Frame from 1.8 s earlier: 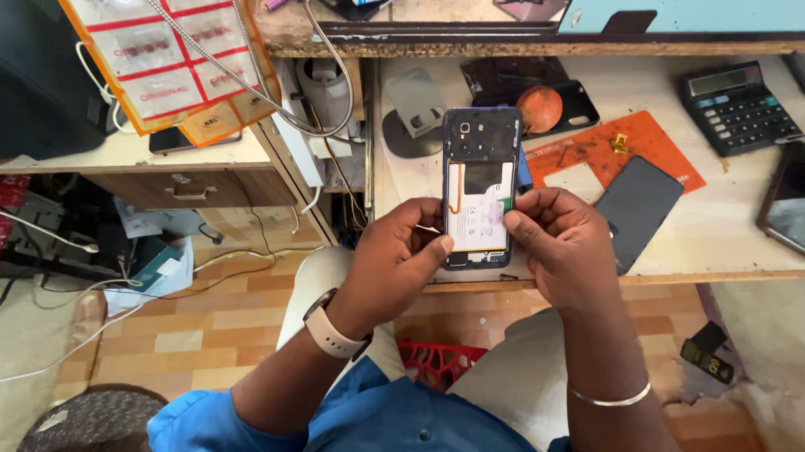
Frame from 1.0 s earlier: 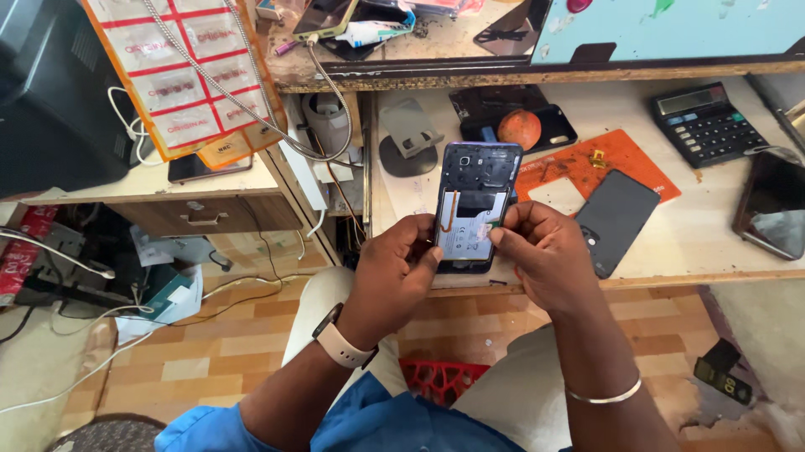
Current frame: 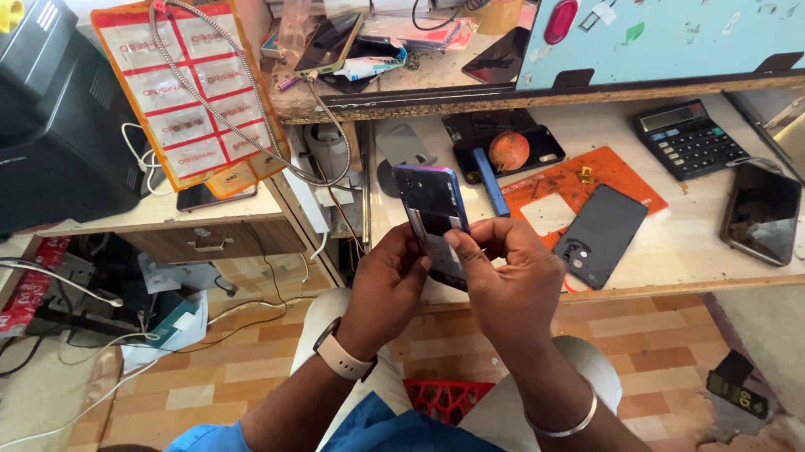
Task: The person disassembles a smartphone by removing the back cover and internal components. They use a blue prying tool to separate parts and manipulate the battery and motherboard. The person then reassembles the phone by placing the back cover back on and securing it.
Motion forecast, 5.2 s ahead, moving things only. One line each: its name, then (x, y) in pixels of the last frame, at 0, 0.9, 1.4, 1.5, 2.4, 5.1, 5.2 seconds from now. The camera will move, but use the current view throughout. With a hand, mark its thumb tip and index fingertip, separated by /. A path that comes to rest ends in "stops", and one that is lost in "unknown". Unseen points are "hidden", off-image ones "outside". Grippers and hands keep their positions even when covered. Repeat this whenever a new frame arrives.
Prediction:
blue smartphone with exposed battery: (435, 226) (443, 231) (435, 220) (428, 219) (438, 307) (446, 238) (444, 230)
left hand: (428, 260)/(434, 232) (438, 261)/(431, 227) (432, 250)/(423, 223) (427, 249)/(416, 223) (436, 337)/(428, 310) (434, 252)/(433, 231) (434, 243)/(433, 223)
right hand: (452, 232)/(472, 236) (470, 225)/(477, 227) (467, 273)/(497, 259) (445, 358)/(464, 350) (464, 324)/(474, 305) outside outside

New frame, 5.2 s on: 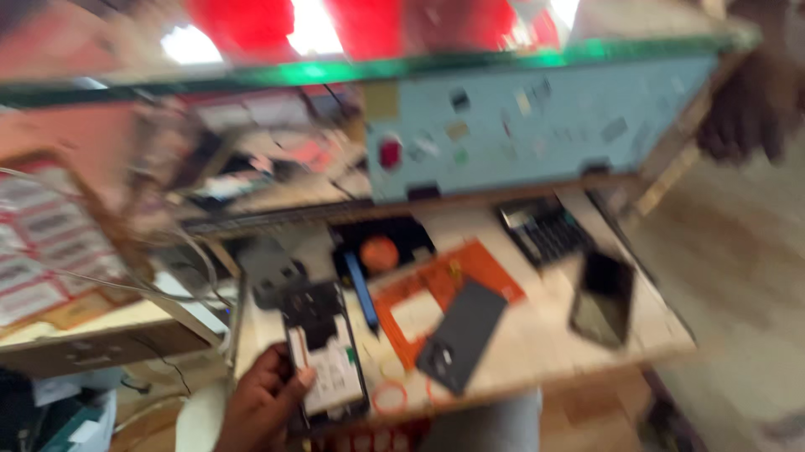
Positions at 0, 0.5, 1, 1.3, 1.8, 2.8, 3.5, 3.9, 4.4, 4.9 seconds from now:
blue smartphone with exposed battery: (322, 355) (328, 361) (318, 369) (320, 365) (324, 365) (340, 359) (412, 382) (495, 428) outside outside
ejector pin bunch on a string: hidden outside (651, 434) (644, 437) (652, 436) outside outside outside outside outside
left hand: (307, 375)/(312, 347) (314, 385)/(319, 359) (308, 399)/(309, 368) (309, 393)/(311, 362) (310, 394)/(313, 364) (326, 386)/(335, 350) (374, 362)/(423, 364) (464, 417)/(519, 397) (541, 441)/(589, 422) outside/(585, 404)
right hand: (784, 341)/(784, 339) (729, 442)/(729, 430) (767, 408)/(786, 395) (731, 399)/(720, 396) (701, 409)/(733, 372) outside/(769, 424) outside (722, 440)/(736, 443) (741, 432)/(757, 440) (716, 417)/(725, 417)

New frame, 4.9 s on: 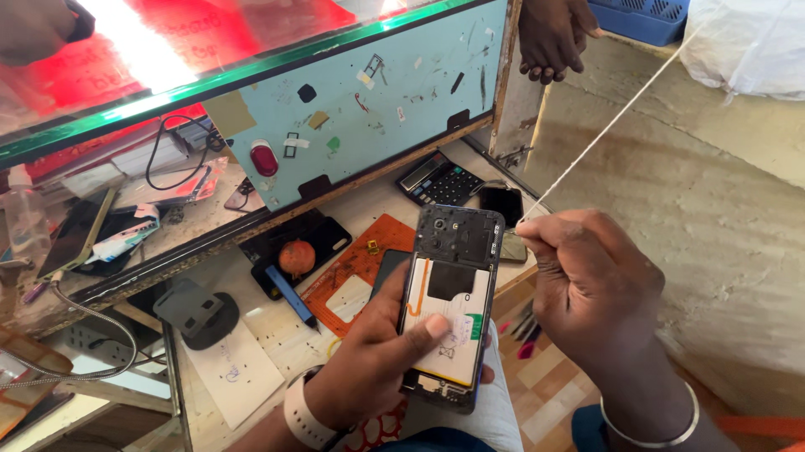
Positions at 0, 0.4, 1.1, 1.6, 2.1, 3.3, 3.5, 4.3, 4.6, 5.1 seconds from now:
blue smartphone with exposed battery: (452, 308) (449, 303) (373, 281) (317, 335) (254, 381) stops
ejector pin bunch on a string: (526, 326) (544, 326) (573, 326) hidden hidden hidden hidden hidden (551, 274) (551, 274)
small black SIM tray: hidden hidden hidden hidden hidden (265, 318) (277, 315) (284, 310) (338, 267) (350, 267)
left hand: (442, 320)/(459, 270) (448, 318)/(441, 231) (367, 296)/(364, 242) (300, 350)/(304, 295) (248, 402)/(229, 350) (254, 397)/(234, 349) (258, 397)/(236, 350) (255, 391)/(236, 345) stops
right hand: (530, 231)/(531, 226) (523, 228)/(523, 225) (586, 220)/(586, 204) (564, 259)/(575, 229) (305, 329)/(302, 300) (289, 319)/(283, 310) (294, 321)/(288, 311) (307, 301)/(303, 300) (360, 253)/(367, 242) (505, 236)/(528, 217)

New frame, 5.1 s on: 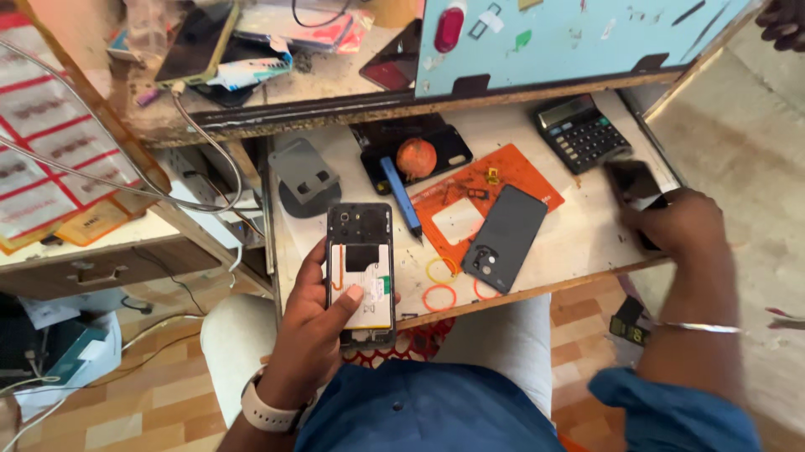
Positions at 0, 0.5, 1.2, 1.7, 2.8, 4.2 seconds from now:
black smartphone in a dark case: (639, 201) (637, 200) (637, 205) (640, 195) (689, 165) (671, 176)
curved metal tweezers: hidden (575, 178) (607, 253) stops
right hand: (628, 222)/(660, 210) (624, 225)/(635, 178) (605, 209)/(647, 209) (608, 216)/(673, 215) (629, 206)/(711, 184) (626, 214)/(663, 208)

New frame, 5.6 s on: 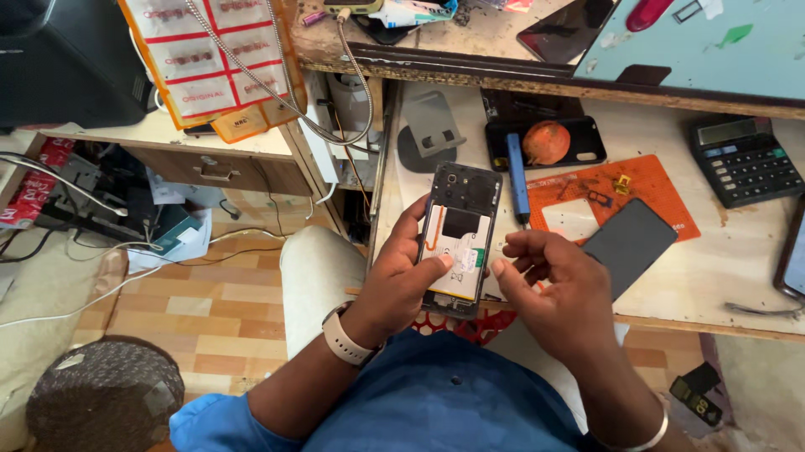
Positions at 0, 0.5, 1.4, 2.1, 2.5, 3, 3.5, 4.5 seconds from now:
blue smartphone with exposed battery: (455, 239) (469, 241) (478, 244) (466, 242) (445, 228) (445, 197) (467, 158) (484, 160)
left hand: (448, 258)/(442, 192) (458, 265)/(453, 193) (462, 274)/(449, 196) (456, 269)/(437, 195) (444, 257)/(416, 185) (448, 226)/(440, 194) (471, 192)/(458, 158) (495, 184)/(495, 161)
right hand: (500, 264)/(513, 240) (516, 213)/(516, 208) (521, 220)/(530, 210) (497, 235)/(505, 227) (468, 272)/(478, 269) (487, 251)/(498, 262) (515, 213)/(511, 220) (548, 191)/(565, 184)

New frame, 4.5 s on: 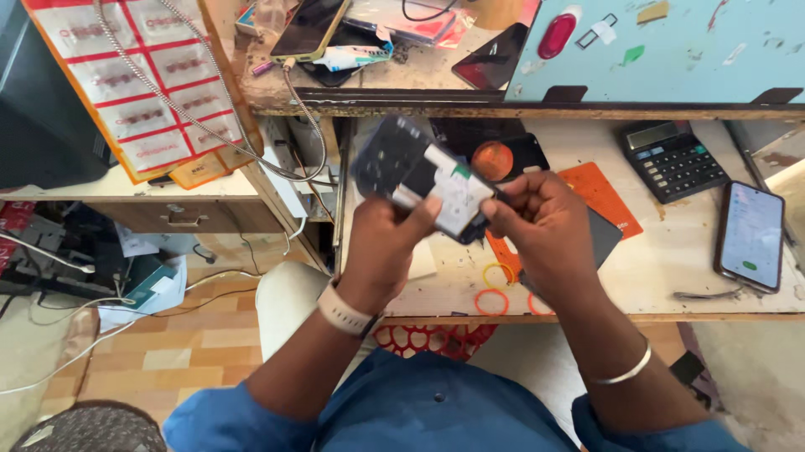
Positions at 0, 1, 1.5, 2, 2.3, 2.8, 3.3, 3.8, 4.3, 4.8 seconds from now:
blue smartphone with exposed battery: (425, 180) (405, 284) (399, 277) (380, 255) (373, 250) (384, 236) (409, 219) (408, 214) (415, 228) (421, 235)
left hand: (436, 200)/(436, 179) (446, 293)/(453, 264) (440, 287)/(444, 264) (414, 265)/(415, 245) (407, 259)/(410, 244) (398, 248)/(393, 197) (436, 262)/(395, 196) (437, 254)/(383, 189) (431, 256)/(390, 187) (435, 262)/(395, 187)
right hand: (486, 203)/(502, 194) (474, 274)/(498, 267) (471, 271)/(494, 265) (435, 270)/(449, 263) (430, 272)/(436, 284) (433, 291)/(458, 233) (440, 294)/(439, 268) (449, 277)/(440, 257) (445, 249)/(451, 208) (456, 213)/(461, 156)

